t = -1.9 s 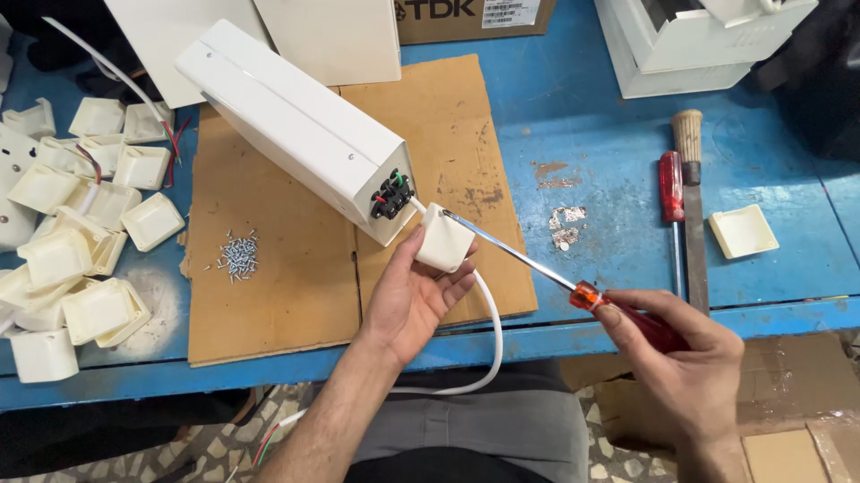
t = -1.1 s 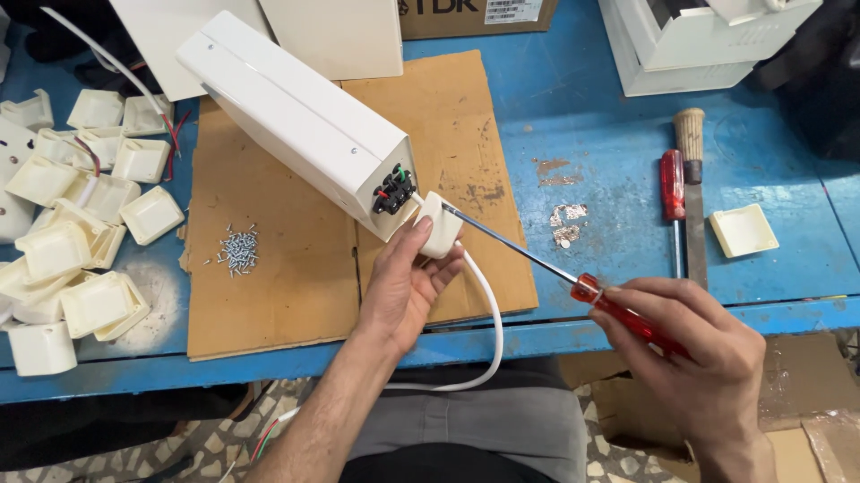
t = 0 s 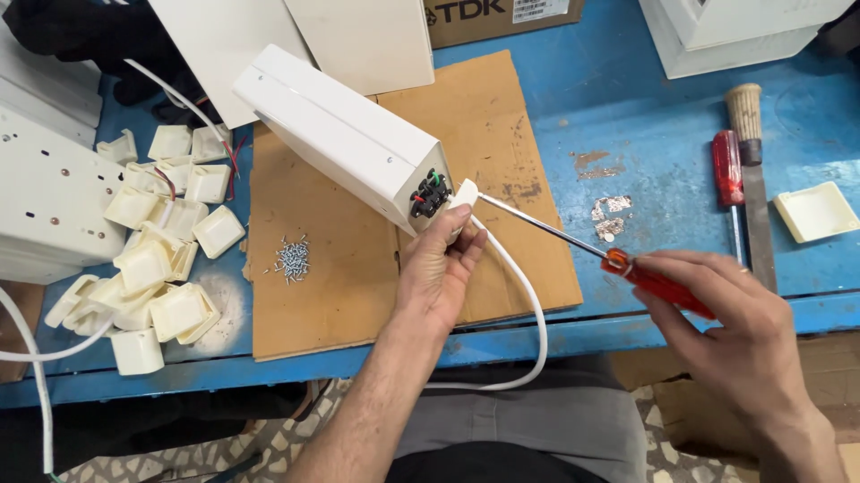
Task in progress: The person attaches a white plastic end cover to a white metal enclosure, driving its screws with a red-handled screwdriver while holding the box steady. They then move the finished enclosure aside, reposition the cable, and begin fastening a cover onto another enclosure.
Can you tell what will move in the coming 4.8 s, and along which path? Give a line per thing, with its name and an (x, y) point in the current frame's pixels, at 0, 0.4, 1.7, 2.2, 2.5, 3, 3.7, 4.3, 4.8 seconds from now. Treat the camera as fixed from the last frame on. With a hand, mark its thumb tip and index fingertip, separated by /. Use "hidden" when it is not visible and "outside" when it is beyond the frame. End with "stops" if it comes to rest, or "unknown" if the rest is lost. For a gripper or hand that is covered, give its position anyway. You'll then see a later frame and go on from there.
white plastic end cover: (460, 208) (466, 199) (439, 186) stops
red-handled screwdriver: (618, 263) (614, 273) (582, 250) (590, 245) (587, 248) (589, 244) (591, 253) (589, 246) (613, 284)
left hand: (462, 212)/(456, 216) (467, 209)/(463, 214) (437, 183)/(438, 202) (427, 193)/(434, 206) (418, 191)/(434, 198) (419, 196)/(437, 201) (415, 207)/(440, 206) (411, 203)/(439, 207) (399, 225)/(427, 221)
right hand: (643, 299)/(643, 257) (636, 291)/(626, 266) (599, 272)/(599, 244) (603, 265)/(604, 242) (586, 271)/(606, 248) (588, 261)/(602, 239) (600, 250)/(597, 264) (593, 227)/(590, 266) (626, 285)/(615, 295)

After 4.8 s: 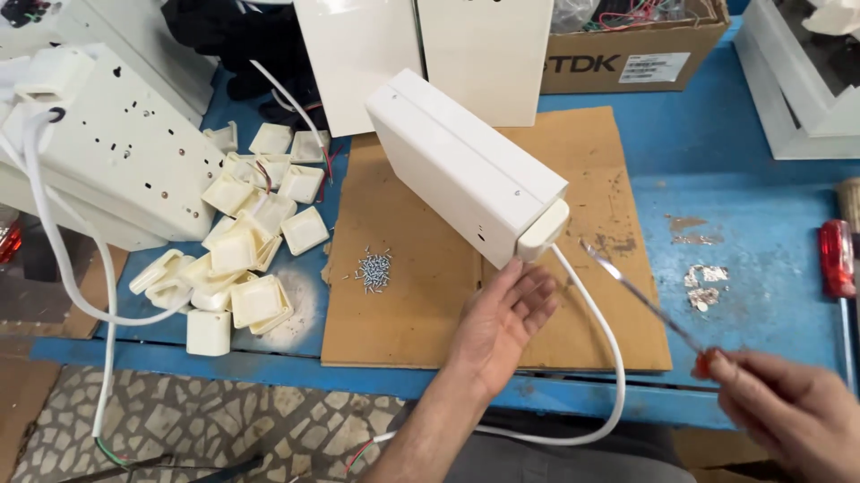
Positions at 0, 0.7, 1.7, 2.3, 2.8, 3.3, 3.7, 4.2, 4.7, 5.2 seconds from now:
white metal enclosure with cable: (465, 164) (465, 164) (465, 164) (465, 164) (465, 164) (465, 164) (465, 164) (480, 177) (474, 177) (484, 164)
red-handled screwdriver: (707, 362) (674, 411) (630, 414) (625, 412) (644, 395) (661, 375) (667, 375) (656, 382) (666, 376) (664, 401)
small silver screw: hidden hidden (488, 289) (506, 289) (543, 271) (543, 268) (546, 270) (542, 276) (540, 275) (559, 287)
left hand: (511, 266)/(532, 266) (364, 251)/(361, 242) (480, 283)/(482, 270) (497, 284)/(499, 273) (494, 293)/(488, 280) (513, 304)/(505, 291) (393, 129)/(390, 138) (475, 75)/(454, 80) (453, 69)/(438, 73) (557, 295)/(559, 286)
right hand: (723, 366)/(706, 374) (684, 421)/(674, 419) (619, 425)/(614, 414) (616, 421)/(615, 417) (639, 406)/(634, 395) (657, 382)/(663, 370) (685, 385)/(679, 390) (669, 377)/(657, 389) (671, 392)/(674, 382) (659, 412)/(669, 397)

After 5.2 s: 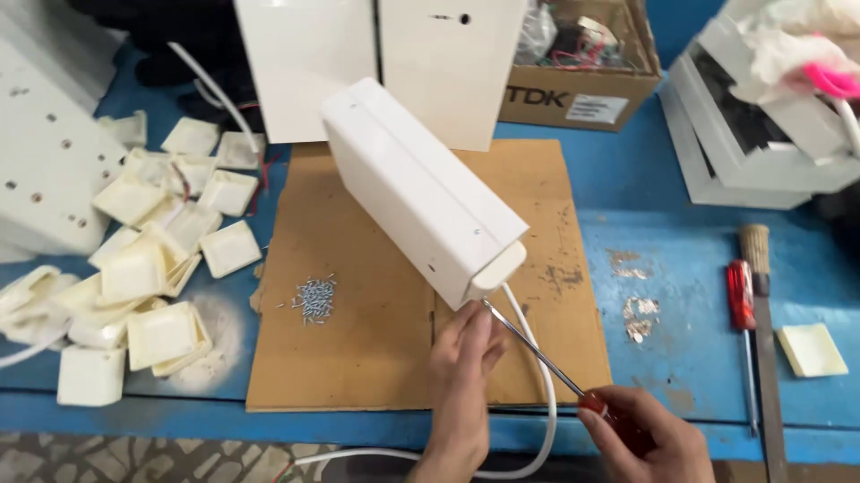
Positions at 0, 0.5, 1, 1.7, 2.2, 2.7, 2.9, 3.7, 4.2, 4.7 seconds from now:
white plastic end cover: (497, 270) (473, 265) (466, 269) (469, 266) (493, 265) (504, 263) stops
red-handled screwdriver: (591, 402) (591, 382) (593, 381) (595, 380) (590, 395) (611, 387) (589, 392) (594, 399) (586, 400) (580, 396)
left hand: (483, 318)/(485, 305) (473, 269)/(482, 258) (471, 271)/(476, 264) (471, 269)/(484, 260) stops
right hand: (589, 415)/(595, 397) (592, 401)/(595, 373) (598, 401)/(598, 367) (595, 399)/(602, 375) (595, 409)/(587, 386) (613, 406)/(611, 380) (597, 397)/(579, 401) (592, 423)/(585, 398) (597, 387)/(569, 419) (585, 398)/(576, 421)

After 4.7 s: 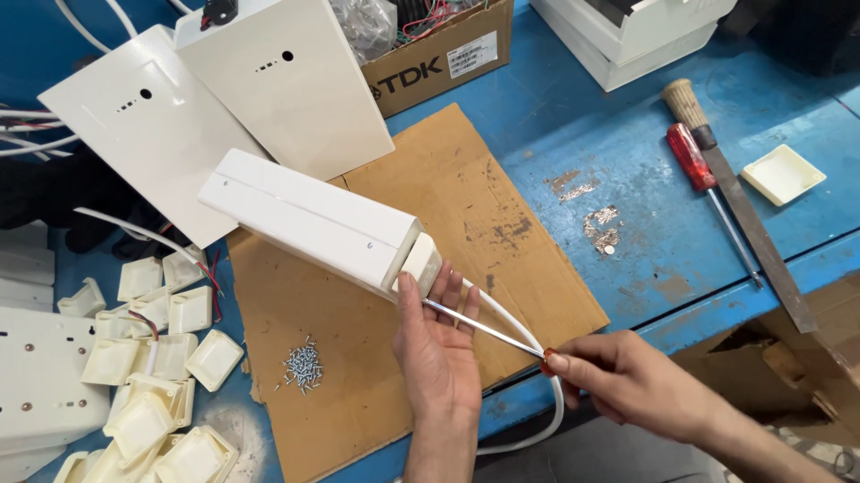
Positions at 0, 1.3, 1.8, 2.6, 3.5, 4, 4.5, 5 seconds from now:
white metal enclosure with cable: (312, 224) (312, 224) (312, 224) (312, 224) (333, 220) (338, 231) (310, 227) (319, 223)
red-handled screwdriver: (552, 361) (548, 366) (548, 369) (587, 306) (578, 293) (570, 302) (569, 308) (580, 295)
left hand: (400, 281)/(425, 265) (396, 281)/(420, 267) (396, 282)/(421, 267) (396, 281)/(421, 265) (287, 122)/(240, 139) (282, 138)/(258, 151) (322, 164)/(321, 189) (329, 165)/(335, 190)
right hand: (555, 362)/(557, 385) (562, 343)/(558, 376) (543, 368)/(542, 368) (597, 330)/(589, 298) (579, 312)/(576, 278) (582, 302)/(568, 304) (577, 285)/(567, 317) (589, 288)/(584, 300)

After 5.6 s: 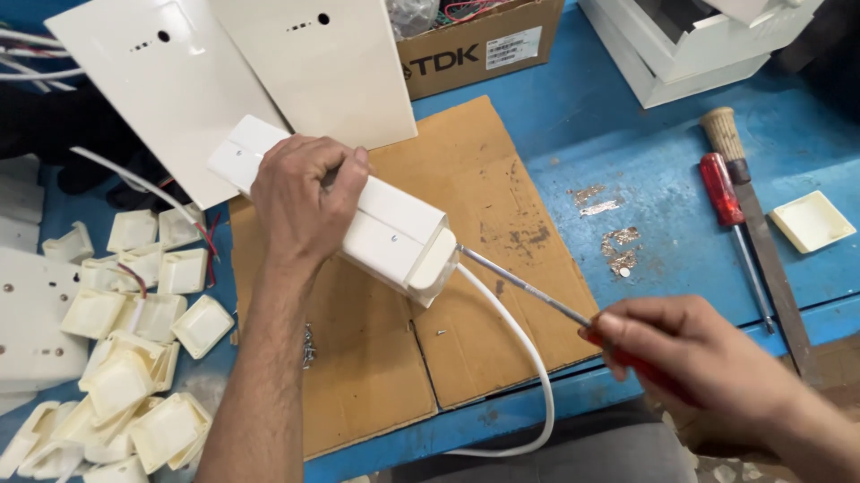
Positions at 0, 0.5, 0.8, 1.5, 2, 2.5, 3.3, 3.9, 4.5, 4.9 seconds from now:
white metal enclosure with cable: (333, 207) (326, 211) (326, 217) (308, 226) (284, 235) (288, 235) (287, 226) stops
white plastic end cover: (434, 266) (434, 266) (434, 266) (434, 266) (425, 256) (419, 254) (422, 255) (417, 258) stops
red-handled screwdriver: (597, 330) (588, 317) (589, 322) (578, 333) (576, 331) (569, 323) (578, 327) stops
left hand: (356, 155)/(357, 176) (347, 158)/(346, 179) (346, 162)/(345, 184) (390, 223)/(389, 221) (406, 283)/(389, 232) (406, 277)/(390, 232) (413, 274)/(398, 231) (407, 272)/(393, 229) (412, 275)/(401, 232) (416, 272)/(407, 231)
right hand: (607, 328)/(603, 342) (595, 338)/(589, 294) (598, 333)/(592, 331) (582, 346)/(578, 327) (586, 345)/(573, 318) (580, 299)/(559, 334) (590, 337)/(578, 323) (592, 340)/(580, 321) (580, 345)/(577, 325) (590, 310)/(570, 340)

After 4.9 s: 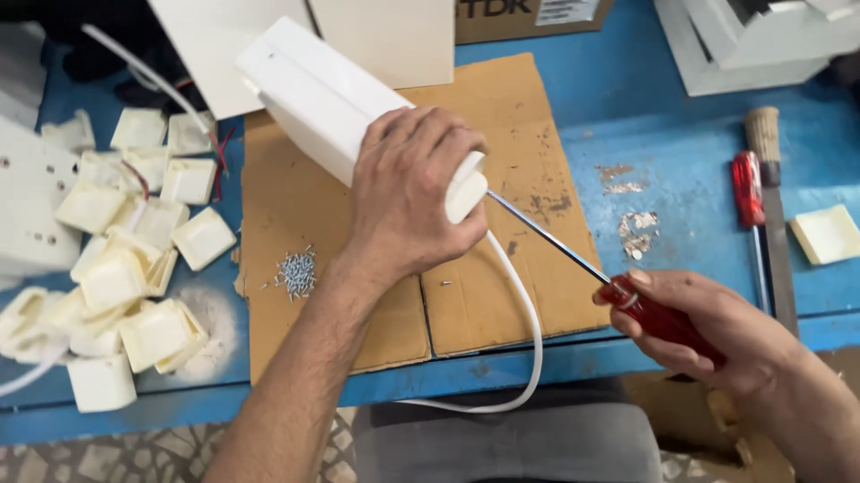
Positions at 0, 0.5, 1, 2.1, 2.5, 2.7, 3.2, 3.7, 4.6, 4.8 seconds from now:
white metal enclosure with cable: (347, 118) (364, 125) (363, 125) (358, 127) (359, 130) (359, 131) (359, 146) (357, 145) (368, 140) (369, 139)
white plastic end cover: (465, 196) (475, 199) (471, 203) (470, 202) (470, 202) (473, 205) (465, 215) stops
red-handled screwdriver: (618, 291) (618, 296) (615, 300) (617, 295) (622, 291) (619, 296) (577, 348) (568, 352) (573, 343) (587, 334)
left hand: (473, 201)/(478, 153) (482, 206)/(488, 156) (481, 207)/(487, 156) (476, 210)/(484, 159) (478, 209)/(483, 159) (479, 209)/(485, 162) (455, 183)/(455, 138) (444, 181)/(444, 132) (305, 64)/(265, 60) (300, 68)/(260, 69)
right hand: (637, 276)/(606, 304) (637, 289)/(611, 304) (625, 288)/(623, 323) (623, 295)/(613, 297) (623, 307)/(624, 288) (620, 290)/(615, 298) (577, 365)/(576, 341) (568, 366)/(567, 341) (576, 331)/(564, 343) (583, 347)/(589, 328)

